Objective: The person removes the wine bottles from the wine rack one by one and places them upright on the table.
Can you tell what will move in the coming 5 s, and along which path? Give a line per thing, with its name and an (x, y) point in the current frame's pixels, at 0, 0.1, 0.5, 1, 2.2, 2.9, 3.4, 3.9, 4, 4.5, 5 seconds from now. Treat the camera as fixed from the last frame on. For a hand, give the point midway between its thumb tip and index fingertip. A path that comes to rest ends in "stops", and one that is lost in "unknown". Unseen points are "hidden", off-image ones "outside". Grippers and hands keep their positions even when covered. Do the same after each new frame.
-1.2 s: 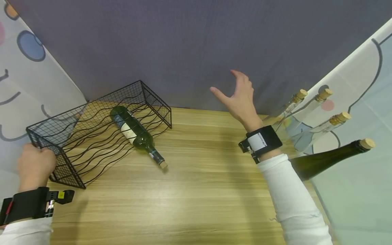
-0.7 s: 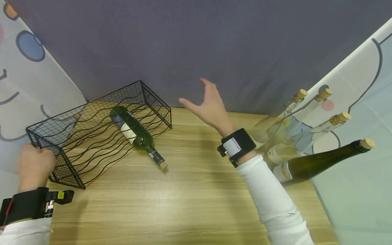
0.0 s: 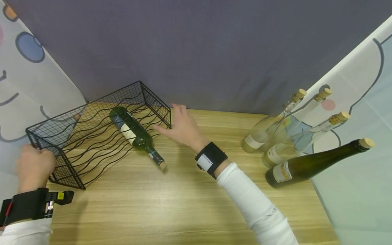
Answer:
green wine bottle with blue and cream label: (134, 133) (134, 133) (134, 133) (134, 133) (133, 133) (134, 133) (134, 133) (136, 135) (135, 135) (137, 136) (139, 138)
right hand: (160, 114) (158, 117) (152, 127) (151, 140) (151, 157) (151, 156) (152, 158) (153, 159) (153, 159) (154, 160) (157, 162)

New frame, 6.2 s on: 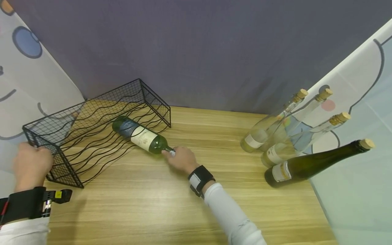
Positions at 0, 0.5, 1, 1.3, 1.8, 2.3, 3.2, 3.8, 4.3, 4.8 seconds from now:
green wine bottle with blue and cream label: (144, 137) (147, 139) (149, 139) (151, 141) (156, 142) (162, 144) (175, 144) (183, 146) (191, 143) (196, 136)
right hand: (165, 158) (170, 159) (173, 158) (176, 159) (182, 159) (187, 160) (201, 161) (210, 164) (219, 163) (224, 157)

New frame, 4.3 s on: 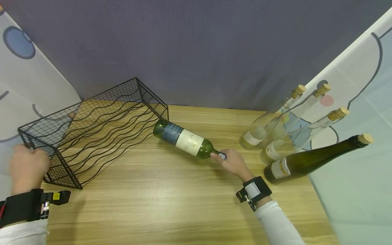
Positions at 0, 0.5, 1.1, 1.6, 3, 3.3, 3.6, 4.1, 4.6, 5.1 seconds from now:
green wine bottle with blue and cream label: (189, 142) (194, 135) (198, 128) (204, 124) (207, 129) (207, 129) (207, 129) (206, 129) (207, 128) (209, 124)
right hand: (217, 161) (223, 155) (225, 151) (227, 148) (228, 152) (228, 152) (226, 153) (225, 152) (228, 145) (245, 125)

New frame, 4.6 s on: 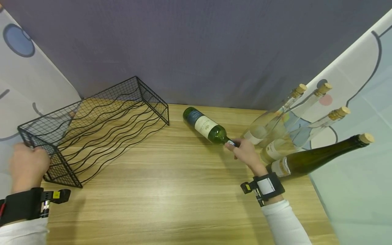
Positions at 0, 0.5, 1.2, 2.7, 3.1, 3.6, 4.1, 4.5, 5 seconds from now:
green wine bottle with blue and cream label: (207, 127) (209, 123) (211, 125) (211, 127) (210, 128) (211, 131) (213, 135) (215, 138) (215, 141)
right hand: (228, 145) (245, 125) (246, 119) (216, 134) (216, 131) (218, 125) (217, 119) (219, 116) (220, 115)

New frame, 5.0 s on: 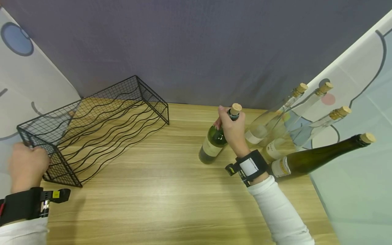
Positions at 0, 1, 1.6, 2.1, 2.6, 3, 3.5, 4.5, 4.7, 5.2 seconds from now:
green wine bottle with blue and cream label: (215, 140) (215, 141) (218, 141) (225, 141) (238, 142) (247, 143) (258, 144) (270, 145) stops
right hand: (220, 115) (221, 116) (226, 118) (233, 117) (251, 118) (263, 118) (279, 120) (296, 121) stops

